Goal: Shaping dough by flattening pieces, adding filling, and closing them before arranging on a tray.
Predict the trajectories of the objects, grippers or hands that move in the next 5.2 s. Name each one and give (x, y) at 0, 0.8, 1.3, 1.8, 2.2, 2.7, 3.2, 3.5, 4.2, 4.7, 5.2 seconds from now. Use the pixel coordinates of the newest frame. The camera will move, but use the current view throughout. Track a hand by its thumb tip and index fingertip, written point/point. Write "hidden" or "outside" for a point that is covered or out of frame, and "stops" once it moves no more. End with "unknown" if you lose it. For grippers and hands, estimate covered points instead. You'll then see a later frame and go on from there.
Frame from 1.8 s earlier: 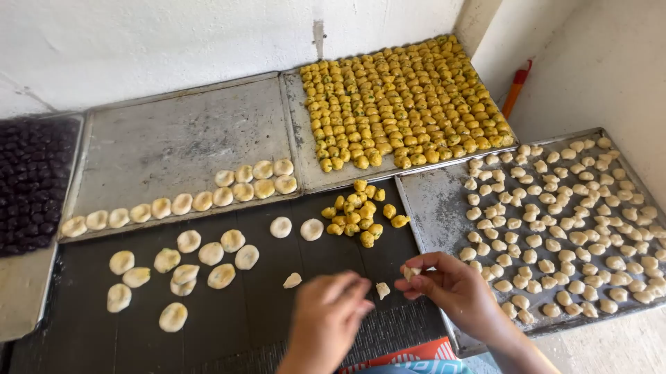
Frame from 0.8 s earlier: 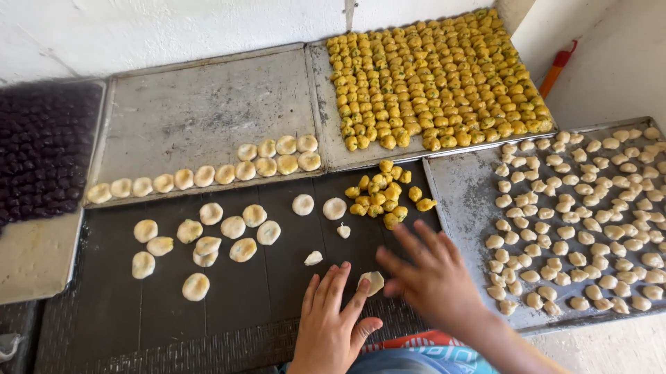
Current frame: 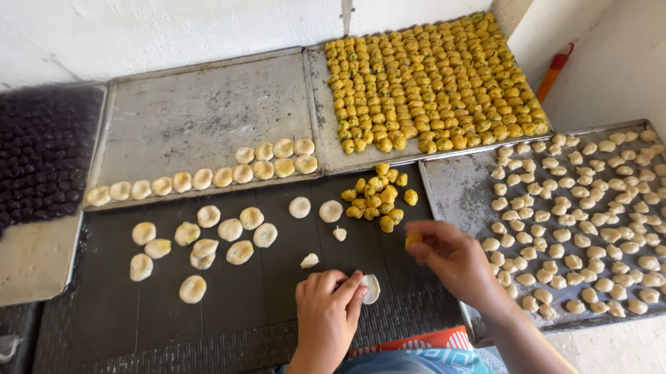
white dough piece: (369, 289) (363, 295) (375, 294) (364, 291) (368, 288) (370, 292) (372, 295) (375, 301) (380, 295) (290, 231) (290, 231)
white dough piece: (339, 234) (339, 234) (339, 234) (339, 234) (339, 234) (339, 234) (339, 234) (339, 234) (346, 256) (352, 272) (360, 273)
left hand: (363, 288)/(361, 275) (362, 297)/(360, 273) (369, 300)/(365, 287) (364, 296)/(362, 285) (364, 290)/(353, 288) (367, 296)/(366, 286) (372, 298)/(365, 298) (374, 309)/(353, 293) (376, 304)/(370, 298) (316, 269)/(319, 254) (376, 316)/(360, 270)
right hand: (414, 247)/(407, 228) (372, 293)/(365, 285) (378, 294)/(370, 284) (367, 303)/(361, 286) (377, 300)/(370, 273) (376, 290)/(373, 280) (374, 294)/(371, 291) (367, 303)/(367, 270) (342, 239)/(324, 227) (352, 277)/(350, 271) (405, 242)/(386, 237)

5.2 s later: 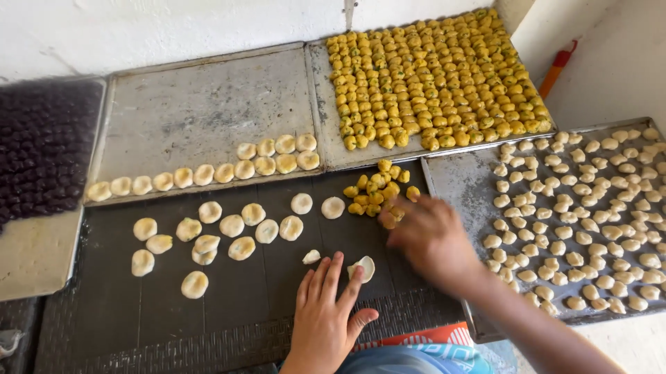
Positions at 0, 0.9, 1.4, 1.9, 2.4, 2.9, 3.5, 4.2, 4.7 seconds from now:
white dough piece: (362, 270) (362, 275) (366, 274) (361, 276) (368, 273) (369, 279) (347, 293) (256, 263) (256, 263)
white dough piece: (311, 257) (311, 257) (311, 257) (311, 257) (311, 257) (311, 257) (311, 257) (360, 268) (366, 265)
yellow filling ball: (413, 193) (385, 243) (367, 275) hidden hidden hidden hidden hidden hidden
left hand: (378, 312)/(362, 267) (364, 282)/(361, 275) (362, 290)/(347, 255) (362, 279)/(359, 271) (364, 281)/(365, 268) (371, 293)/(357, 268) (345, 300)/(345, 289) (374, 310)/(356, 264) (377, 312)/(369, 273)
right hand: (407, 239)/(388, 234) (364, 272)/(357, 257) (375, 272)/(367, 263) (366, 283)/(355, 270) (375, 272)/(368, 265) (373, 285)/(362, 255) (327, 262)/(310, 245) (370, 304)/(361, 263) (391, 205)/(383, 186)

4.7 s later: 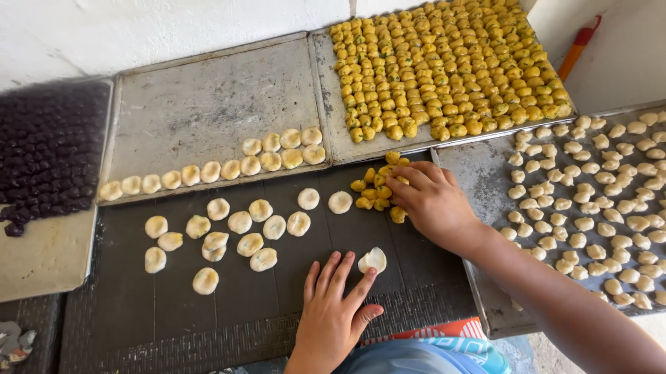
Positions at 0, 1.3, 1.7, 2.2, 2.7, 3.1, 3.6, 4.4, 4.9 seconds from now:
white dough piece: (373, 261) (375, 264) (375, 269) (369, 266) (364, 270) (364, 265) (367, 270) (370, 275) (275, 189)
yellow filling ball: (401, 181) (378, 262) (376, 275) hidden hidden hidden hidden hidden hidden
left hand: (384, 308)/(376, 269) (373, 274)/(372, 267) (365, 276)/(366, 262) (372, 284)/(357, 252) (364, 275)/(362, 273) (358, 274)/(360, 254) (349, 278)/(353, 263) (376, 278)/(363, 276) (329, 242)/(325, 234)
right hand: (398, 199)/(389, 179) (380, 262)/(366, 237) (376, 282)/(366, 256) (368, 262)/(366, 263) (375, 268)/(358, 257) (368, 264)/(370, 257) (361, 270)/(359, 248) (467, 251)/(447, 241) (501, 296)/(498, 272)

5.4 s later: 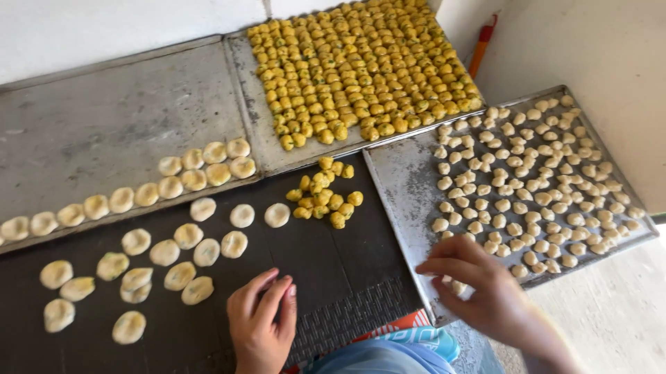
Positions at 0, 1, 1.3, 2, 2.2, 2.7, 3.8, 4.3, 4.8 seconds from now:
white dough piece: hidden (324, 286) (328, 286) (325, 297) (330, 304) (327, 301) (321, 300) (321, 295) (350, 305)
yellow filling ball: (355, 198) (348, 235) (345, 248) (335, 295) (332, 310) (324, 302) hidden hidden hidden
left hand: (290, 286)/(289, 280) (341, 329)/(331, 284) (324, 285)/(319, 272) (316, 300)/(320, 288) (320, 309)/(318, 297) (333, 313)/(320, 293) (322, 311)/(311, 297) (298, 300)/(306, 281) (369, 311)/(348, 303)
right hand: (433, 278)/(418, 274) (361, 209)/(341, 184) (349, 260)/(339, 247) (324, 300)/(326, 295) (330, 333)/(319, 293) (335, 298)/(326, 293) (319, 304)/(311, 271) (317, 298)/(315, 271) (364, 284)/(345, 268)

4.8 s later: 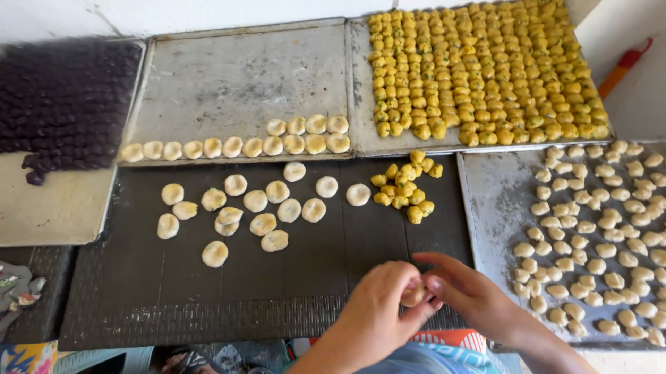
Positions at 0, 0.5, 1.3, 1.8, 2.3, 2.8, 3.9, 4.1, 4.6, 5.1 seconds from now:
white dough piece: (413, 294) (356, 276) (226, 275) (233, 215) (225, 198) (232, 127) hidden hidden (223, 128) (223, 128)
round filled dough disc: (358, 194) (358, 194) (350, 201) (345, 176) (322, 146) (258, 108) (219, 128) (222, 131) (194, 127) (194, 127)
round filled dough disc: (327, 187) (327, 187) (327, 187) (330, 185) (306, 161) (254, 126) hidden hidden (249, 129) (249, 129)
round filled dough disc: (229, 215) (229, 215) (229, 215) (219, 205) (208, 193) (218, 117) (193, 129) (198, 132) (174, 129) (174, 129)
left hand: (435, 304)/(417, 289) (360, 273)/(356, 253) (230, 275)/(232, 259) (239, 219)/(223, 221) (237, 206)/(228, 193) (240, 128)/(242, 120) (202, 134)/(201, 123) (208, 137)/(206, 125) (208, 175)/(200, 142) (179, 199)/(184, 189)
right hand: (431, 279)/(412, 260) (404, 292)/(394, 263) (348, 201)/(340, 194) (330, 184)/(341, 173) (301, 165)/(305, 154) (248, 128)/(250, 122) (217, 131)/(217, 122) (218, 135)/(219, 125) (211, 186)/(200, 145) (230, 188)/(222, 176)

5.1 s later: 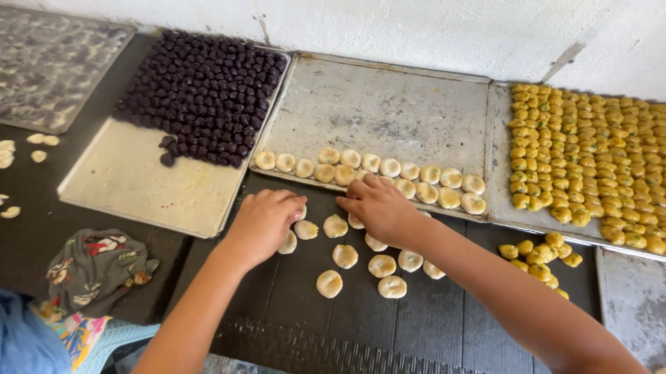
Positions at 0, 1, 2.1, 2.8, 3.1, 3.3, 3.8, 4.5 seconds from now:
round filled dough disc: (300, 211) (267, 212) (269, 126) (271, 137) (273, 140) (275, 141) (300, 141) (300, 141)
round filled dough disc: (286, 242) (285, 227) (294, 148) stops
round filled dough disc: (356, 220) (337, 199) (331, 130) (413, 173) (424, 179) (434, 170) (495, 158) (477, 166)
left hand: (299, 217)/(303, 208) (291, 230)/(295, 209) (275, 135)/(282, 122) (273, 139)/(280, 137) (279, 146)/(281, 142) (280, 148)/(282, 140) (296, 171)/(289, 135) (309, 241)/(302, 229)
right hand: (349, 218)/(343, 204) (326, 215)/(314, 201) (323, 142)/(315, 126) (405, 175)/(394, 164) (419, 180)/(405, 168) (428, 172)/(417, 156) (489, 157)/(486, 140) (470, 164)/(471, 156)

